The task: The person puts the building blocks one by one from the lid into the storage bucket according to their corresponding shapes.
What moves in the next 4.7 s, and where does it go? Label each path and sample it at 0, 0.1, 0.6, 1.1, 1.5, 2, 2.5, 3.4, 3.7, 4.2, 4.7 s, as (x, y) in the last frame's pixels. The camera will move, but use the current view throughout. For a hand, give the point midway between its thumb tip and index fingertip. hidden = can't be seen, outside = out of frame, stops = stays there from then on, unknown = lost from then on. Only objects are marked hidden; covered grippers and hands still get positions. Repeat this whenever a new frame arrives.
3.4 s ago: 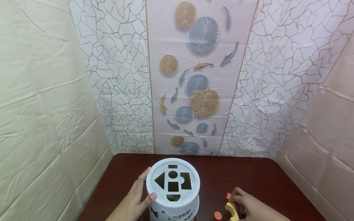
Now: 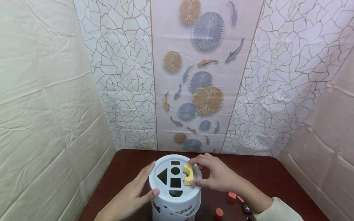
right hand: (192, 173) (192, 173) (191, 173) (192, 172) (199, 172) (213, 175) (220, 183) (235, 190) (233, 194) stops

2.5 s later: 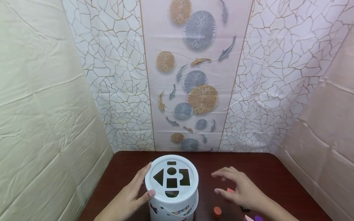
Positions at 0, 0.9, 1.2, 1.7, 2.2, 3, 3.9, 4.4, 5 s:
orange cube block: (230, 193) (230, 193) (230, 193) (230, 194) (229, 194) (228, 192) (215, 186) (210, 183) (202, 181)
right hand: (216, 182) (231, 188) (230, 192) (231, 196) (230, 194) (229, 187) (218, 179) (214, 177) (207, 174)

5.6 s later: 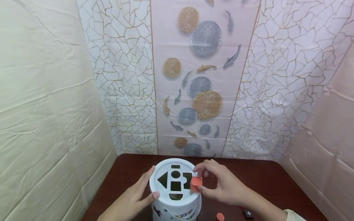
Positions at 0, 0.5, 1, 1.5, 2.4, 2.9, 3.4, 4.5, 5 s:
orange cube block: (196, 184) (184, 184) (178, 183) (176, 184) hidden hidden hidden hidden hidden
right hand: (199, 179) (188, 179) (182, 178) (180, 179) (178, 181) (180, 181) (192, 180) (218, 189) (220, 202)

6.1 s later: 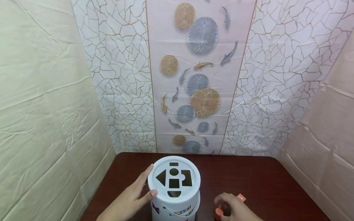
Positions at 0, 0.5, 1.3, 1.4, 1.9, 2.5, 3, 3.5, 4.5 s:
orange cylinder block: (219, 214) (222, 202) (220, 184) (219, 181) (212, 178) (199, 178) (187, 176) (176, 173) (173, 169)
right hand: (220, 209) (222, 194) (221, 175) (220, 174) (213, 170) (201, 171) (189, 169) (179, 166) (176, 164)

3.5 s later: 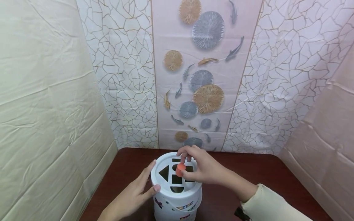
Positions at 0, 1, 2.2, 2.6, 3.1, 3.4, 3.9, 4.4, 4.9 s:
right hand: (183, 162) (179, 160) (183, 163) (195, 163) (210, 167) (216, 170) (227, 175) (236, 182) (240, 188)

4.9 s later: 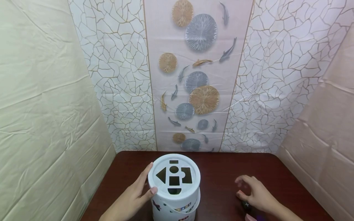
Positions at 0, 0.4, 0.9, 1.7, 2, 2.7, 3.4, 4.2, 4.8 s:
orange tile with white symbol: (239, 195) (239, 194) (239, 193) (239, 190) (237, 184) (218, 174) (205, 171) (185, 175) (174, 178)
right hand: (238, 187) (239, 188) (239, 190) (239, 187) (237, 183) (219, 173) (208, 170) (189, 172) (178, 175)

